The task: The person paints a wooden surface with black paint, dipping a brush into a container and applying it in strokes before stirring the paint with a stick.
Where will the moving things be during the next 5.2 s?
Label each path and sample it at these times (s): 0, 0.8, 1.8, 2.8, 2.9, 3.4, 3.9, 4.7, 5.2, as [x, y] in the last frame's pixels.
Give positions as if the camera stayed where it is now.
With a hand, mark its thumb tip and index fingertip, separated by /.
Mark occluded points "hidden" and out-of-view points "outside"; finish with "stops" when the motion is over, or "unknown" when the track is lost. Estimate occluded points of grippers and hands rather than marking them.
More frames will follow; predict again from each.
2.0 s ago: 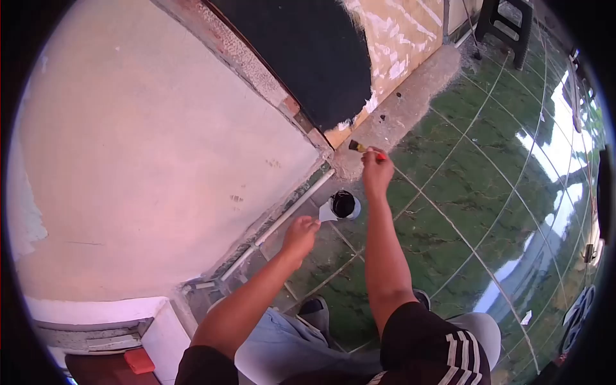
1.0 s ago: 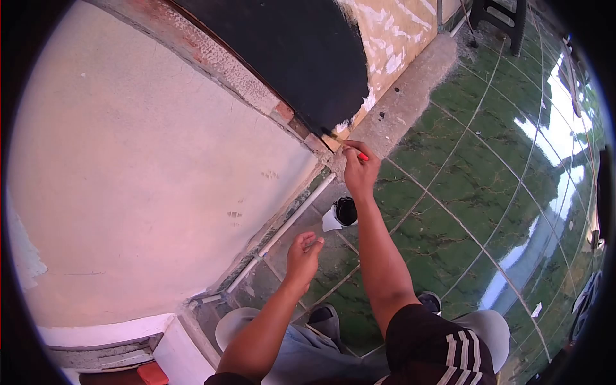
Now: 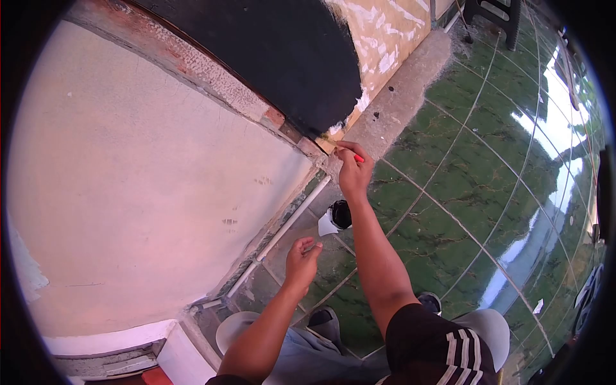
paintbrush with red-tipped handle: [338, 146] [355, 148] [352, 135] [361, 40] [359, 35] [356, 62] [408, 126] [323, 207] [316, 208]
black paint container with white tab: [340, 215] [340, 215] [340, 215] [341, 215] [341, 214] [343, 215] [344, 215] [320, 213] [317, 212]
left hand: [320, 244]/[313, 239] [319, 245]/[313, 240] [320, 243]/[315, 237] [318, 235]/[307, 229] [321, 234]/[310, 228] [324, 232]/[324, 230] [326, 230]/[327, 234] [306, 225]/[311, 230] [306, 224]/[310, 229]
right hand: [344, 148]/[339, 144] [358, 150]/[354, 149] [357, 138]/[357, 135] [378, 39]/[366, 40] [378, 36]/[364, 35] [363, 58]/[359, 62] [417, 127]/[411, 128] [323, 202]/[327, 198] [314, 207]/[319, 204]

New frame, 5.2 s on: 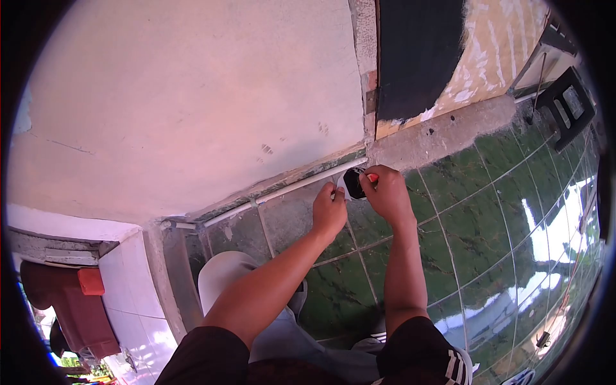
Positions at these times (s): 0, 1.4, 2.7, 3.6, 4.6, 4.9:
paintbrush with red-tipped handle: [366, 179] [430, 141] [427, 137] [393, 157] [440, 127] [414, 144]
right hand: [365, 177]/[369, 177] [429, 146]/[431, 145] [426, 142]/[427, 140] [396, 164]/[396, 161] [447, 133]/[444, 131] [419, 147]/[415, 146]

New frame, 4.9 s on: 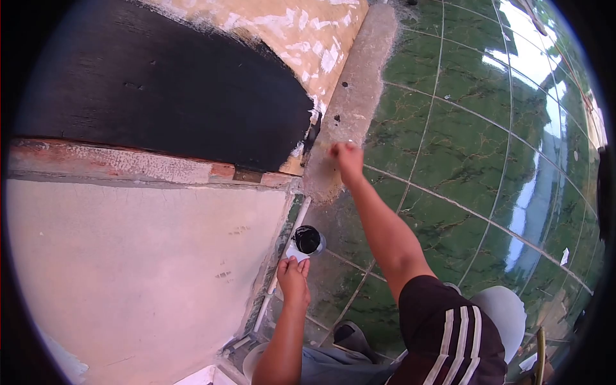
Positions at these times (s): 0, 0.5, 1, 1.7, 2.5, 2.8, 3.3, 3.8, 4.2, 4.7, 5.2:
paintbrush with red-tipped handle: [330, 148] [316, 172] [334, 111] [338, 105] [325, 163] [324, 165] [312, 178] [336, 155] [334, 11] outside outside
black paint container with white tab: [307, 241] [307, 241] [301, 246] [301, 247] [301, 246] [301, 246] [301, 246] [304, 238] [333, 181] [372, 70] [403, 31]
left hand: [292, 257]/[295, 258] [292, 258]/[294, 258] [287, 264]/[287, 264] [285, 264]/[287, 264] [286, 264]/[287, 264] [286, 265]/[288, 263] [286, 264]/[290, 264] [288, 253]/[292, 255] [307, 196]/[312, 202] [341, 73]/[346, 77] [387, 34]/[389, 41]
right hand: [336, 147]/[333, 148] [328, 167]/[324, 169] [346, 115]/[341, 117] [348, 109]/[343, 110] [337, 163]/[332, 165] [337, 163]/[332, 166] [323, 173]/[320, 176] [351, 155]/[348, 156] outside outside outside

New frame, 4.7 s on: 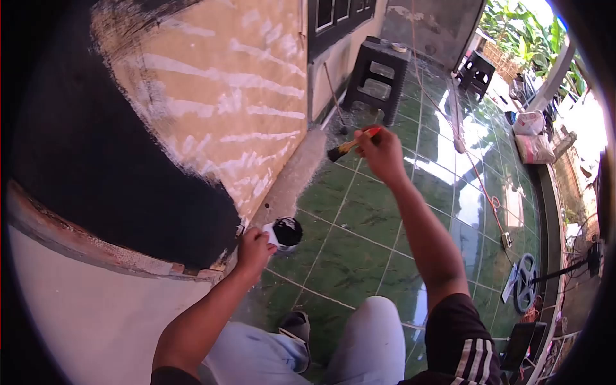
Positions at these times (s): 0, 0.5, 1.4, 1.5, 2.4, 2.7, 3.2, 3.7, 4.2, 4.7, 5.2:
paintbrush with red-tipped handle: [353, 144] [356, 99] [345, 118] [346, 119] [343, 120] [341, 120] [341, 121] [340, 126] stops
black paint container with white tab: [286, 233] [316, 192] [322, 163] [326, 157] [344, 135] [342, 137] [338, 140] [337, 143] [341, 143] [341, 143] [338, 147]
long wooden stick: [333, 93] [333, 93] [333, 93] [333, 93] [344, 87] [345, 87] [340, 87] [329, 92] [332, 93] [331, 94] [326, 95]
left hand: [267, 232]/[269, 235] [306, 193]/[305, 199] [310, 172]/[314, 176] [315, 164]/[318, 168] [337, 139]/[339, 142] [334, 141]/[336, 145] [331, 145]/[333, 149] [329, 148]/[332, 151] [334, 148]/[336, 151] [333, 149]/[335, 152] [328, 153]/[330, 158]
right hand: [358, 133]/[360, 138] [358, 93]/[362, 94] [343, 113]/[347, 114] [343, 116]/[346, 117] [341, 121]/[344, 121] [340, 122]/[342, 121] [341, 124]/[342, 122] [341, 128]/[340, 127] [343, 129]/[343, 127] [338, 126]/[339, 128] [339, 125]/[341, 127]

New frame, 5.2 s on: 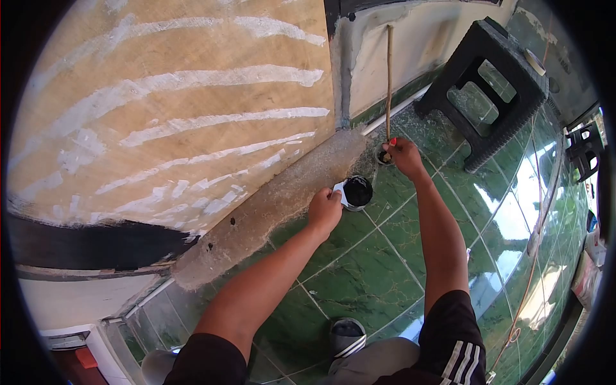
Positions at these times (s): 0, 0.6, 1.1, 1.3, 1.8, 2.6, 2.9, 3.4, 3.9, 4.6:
paintbrush with red-tipped handle: [389, 150] [369, 181] [309, 212] [271, 216] [256, 227] [275, 226] [275, 228] [275, 230] [258, 242] [270, 236]
black paint container with white tab: [356, 193] [320, 222] [300, 246] stops
small clear cup: [385, 156] [362, 185] [300, 219] [261, 227] [258, 230] [274, 231] [272, 232] [272, 233] [273, 227] [275, 228]
long wooden stick: [390, 83] [374, 106] [291, 94] [226, 113] [221, 117] [186, 144] [178, 150] [199, 138] [170, 154] [178, 159]
left hand: [337, 193]/[338, 200] [300, 225]/[298, 231] [286, 242]/[269, 215] [281, 241]/[265, 208] [275, 242]/[257, 213] [292, 245]/[276, 219] [290, 245]/[273, 220] [290, 244]/[273, 218] stops
right hand: [385, 146]/[390, 148] [369, 178]/[370, 177] [304, 207]/[306, 202] [265, 215]/[272, 207] [254, 233]/[262, 225] [271, 235]/[281, 225] [269, 235]/[279, 226] [272, 238]/[277, 230] [256, 244]/[261, 233] [269, 240]/[275, 231]

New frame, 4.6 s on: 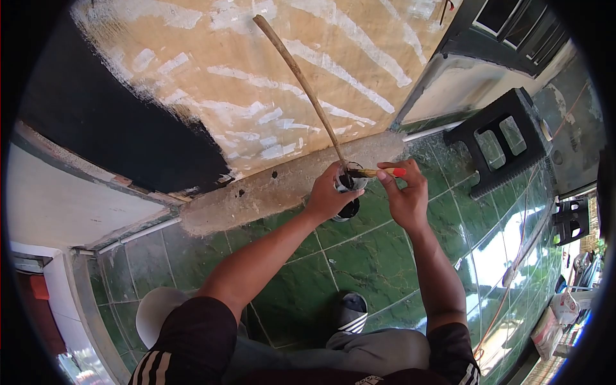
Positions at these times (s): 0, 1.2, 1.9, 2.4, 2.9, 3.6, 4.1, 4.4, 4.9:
paintbrush with red-tipped handle: [375, 173] [403, 167] [442, 167] [440, 159] [433, 159] [443, 156] [444, 161] [446, 165] [422, 166]
small clear cup: [350, 179] [379, 172] [427, 171] [426, 163] [421, 163] stops
long wooden stick: [306, 87] [355, 80] [439, 108] stops
left hand: [360, 193]/[351, 168] [392, 187]/[381, 159] [434, 179]/[430, 163] [434, 171]/[430, 153] [426, 173]/[423, 153] [423, 178]/[415, 147] [376, 168]/[373, 145] [335, 187]/[318, 181] [325, 203]/[322, 204]
right hand: [377, 175]/[379, 170] [404, 164]/[407, 162] [445, 162]/[443, 167] [443, 155]/[440, 160] [434, 157]/[435, 158] [446, 151]/[446, 152] [450, 157]/[449, 158] [456, 165]/[451, 167] [440, 167]/[433, 168]

